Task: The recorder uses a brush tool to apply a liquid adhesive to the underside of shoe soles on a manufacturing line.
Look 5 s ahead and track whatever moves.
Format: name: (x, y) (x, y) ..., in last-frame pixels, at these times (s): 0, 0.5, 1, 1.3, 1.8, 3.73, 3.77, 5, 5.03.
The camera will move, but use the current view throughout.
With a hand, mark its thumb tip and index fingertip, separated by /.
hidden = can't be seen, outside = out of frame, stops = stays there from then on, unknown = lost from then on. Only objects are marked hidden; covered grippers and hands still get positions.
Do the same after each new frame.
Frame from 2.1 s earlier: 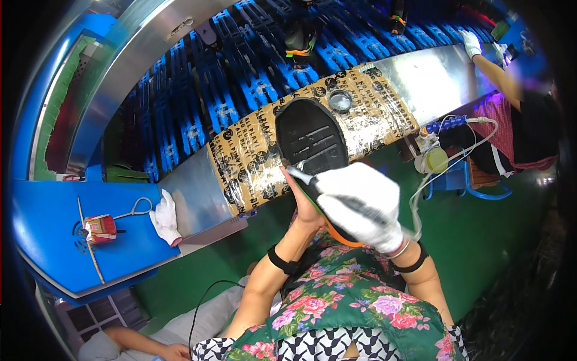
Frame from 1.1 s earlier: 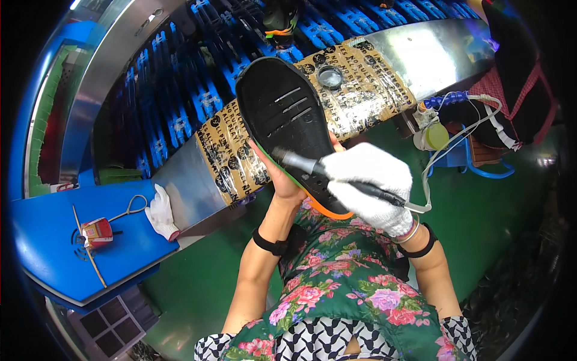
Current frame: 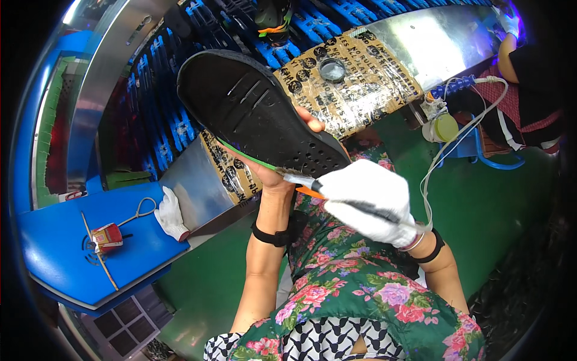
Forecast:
black shoe sole with orange and green rim: (260, 122) (253, 121) (250, 117) (248, 117) (251, 114) (260, 111) (261, 110) (277, 106) (277, 106)
black glue brush with feed tube: (341, 197) (345, 194) (352, 184) (354, 186) (356, 194) (367, 215) (367, 216) (369, 207) (370, 210)
left hand: (215, 149)/(295, 111) (207, 150)/(289, 109) (204, 150)/(285, 104) (202, 148)/(286, 101) (204, 145)/(290, 103) (212, 145)/(316, 108) (213, 145)/(316, 108) (209, 147)/(308, 91) (210, 147)/(307, 90)
right hand: (336, 201)/(334, 188) (339, 201)/(339, 189) (346, 198)/(346, 184) (347, 202)/(347, 186) (353, 203)/(352, 188) (363, 224)/(360, 214) (363, 226)/(358, 217) (367, 217)/(370, 205) (367, 221)/(370, 207)

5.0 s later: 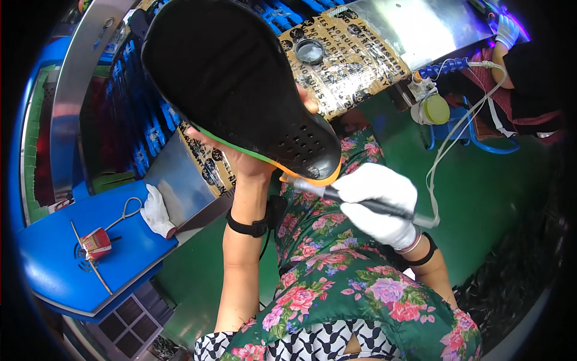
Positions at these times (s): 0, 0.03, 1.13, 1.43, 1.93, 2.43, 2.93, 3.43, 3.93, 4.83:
black shoe sole with orange and green rim: (243, 95) (243, 95) (328, 107) (340, 124) (332, 150) (326, 146) (318, 119) (239, 129) (288, 157) (299, 118)
black glue brush with feed tube: (350, 199) (351, 202) (350, 209) (348, 211) (343, 223) (336, 215) (329, 216) (342, 150) (330, 154) (318, 182)
left hand: (175, 146)/(277, 76) (176, 145)/(276, 74) (260, 76)/(332, 82) (296, 72)/(337, 98) (348, 101)/(350, 125) (338, 96)/(339, 114) (279, 72)/(330, 97) (205, 137)/(226, 109) (248, 175)/(308, 144) (275, 145)/(341, 115)
right hand: (348, 210)/(350, 198) (348, 214)/(351, 200) (346, 219)/(341, 208) (343, 222)/(337, 212) (340, 228)/(327, 224) (330, 228)/(320, 222) (329, 224)/(323, 212) (352, 147)/(339, 135) (327, 163)/(322, 139) (325, 181)/(318, 173)

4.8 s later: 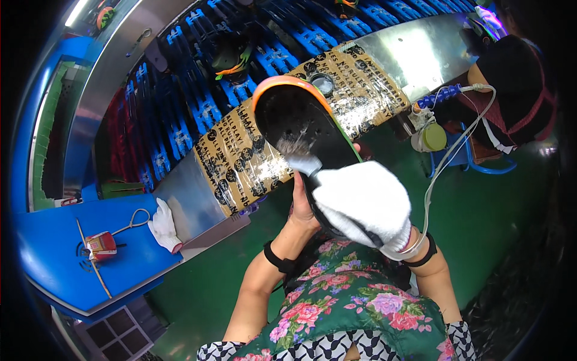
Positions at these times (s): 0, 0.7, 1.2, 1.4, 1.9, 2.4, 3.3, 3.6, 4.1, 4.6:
black shoe sole with orange and green rim: (311, 144) (279, 130) (263, 124) (259, 126) (254, 123) (278, 118) (341, 128) (346, 143) (347, 156) (345, 150)
black glue brush with feed tube: (329, 199) (334, 206) (327, 204) (340, 188) (345, 200) (343, 216) (343, 225) stops
left hand: (290, 167)/(348, 143) (261, 150)/(325, 111) (251, 140)/(302, 101) (251, 138)/(296, 101) (243, 133)/(292, 98) (242, 131)/(316, 107) (292, 125)/(321, 125) (306, 130)/(328, 133) (317, 137)/(336, 144) (311, 135)/(331, 140)
right hand: (334, 199)/(330, 190) (334, 212)/(329, 198) (326, 215)/(320, 204) (335, 200)/(334, 187) (340, 212)/(340, 196) (335, 224)/(333, 215) (342, 237)/(334, 224) (343, 240)/(336, 232) (343, 230)/(333, 226) (339, 236)/(332, 228)

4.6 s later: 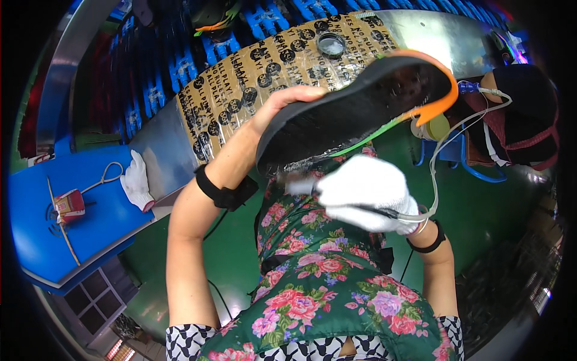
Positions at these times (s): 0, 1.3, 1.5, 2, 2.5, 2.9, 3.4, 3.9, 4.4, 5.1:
black shoe sole with orange and green rim: (353, 116) (320, 90) (329, 109) (316, 104) (283, 68) (277, 67) (252, 92) (236, 107) (231, 103) hidden
black glue brush with feed tube: (338, 196) (373, 130) (401, 70) (365, 108) (336, 192) (334, 189) (403, 162) (402, 155) (401, 147) (430, 143)
left hand: (316, 92)/(339, 101) (279, 86)/(327, 83) (292, 99)/(345, 110) (275, 94)/(328, 93) (223, 79)/(332, 70) (226, 85)/(326, 84) (255, 121)/(283, 113) (238, 139)/(264, 87) (234, 140)/(255, 86) unknown
right hand: (333, 211)/(328, 201) (364, 139)/(366, 122) (389, 78)/(392, 58) (359, 122)/(354, 108) (326, 207)/(326, 185) (317, 199)/(314, 182) (419, 164)/(409, 151) (418, 156)/(412, 144) (418, 152)/(413, 139) (442, 150)/(442, 139)

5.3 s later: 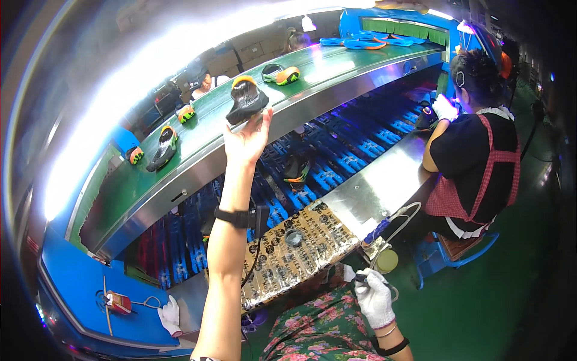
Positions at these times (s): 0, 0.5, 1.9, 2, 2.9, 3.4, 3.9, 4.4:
black shoe sole with orange and green rim: (246, 101) (256, 95) (239, 108) (238, 109) (221, 124) (247, 101) (249, 100) (251, 99)
black glue brush with feed tube: (361, 278) (359, 272) (350, 268) (350, 268) (360, 273) stops
left hand: (228, 116)/(258, 105) (257, 101)/(226, 89) (246, 103)/(247, 98) (243, 103)/(244, 99) (199, 146)/(183, 112) (246, 114)/(215, 95) (284, 87)/(272, 70) (287, 89)/(287, 80)
right hand: (371, 278)/(369, 271) (368, 270)/(365, 264) (360, 265)/(355, 261) (361, 265)/(356, 261) (369, 270)/(366, 265) stops

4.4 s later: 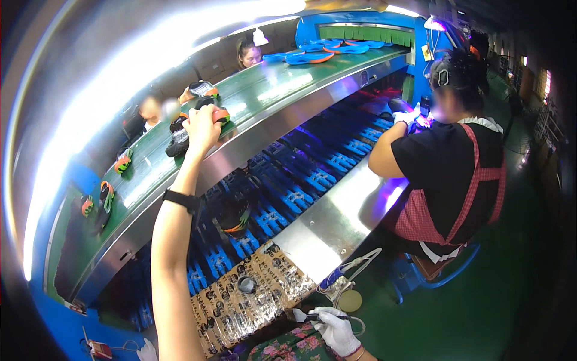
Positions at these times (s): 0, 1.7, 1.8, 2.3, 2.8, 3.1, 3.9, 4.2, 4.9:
black glue brush with feed tube: (313, 317) (303, 323) (298, 323) (239, 334) (246, 338) (248, 336) outside outside (232, 357)
black shoe sole with orange and green rim: (213, 112) (208, 269) (221, 301) (258, 346) (243, 339) (232, 338) (238, 341) (235, 343) (228, 348)
left hand: (217, 124)/(216, 112) (205, 277)/(213, 265) (220, 316)/(222, 303) (248, 354)/(262, 343) (241, 358)/(253, 336) (221, 350)/(245, 335) (216, 338)/(239, 333) unknown
right hand: (324, 316)/(318, 310) (312, 321)/(305, 316) (310, 320)/(302, 314) (245, 333)/(238, 326) (254, 339)/(248, 331) (255, 337)/(248, 327) outside outside outside/(232, 357)

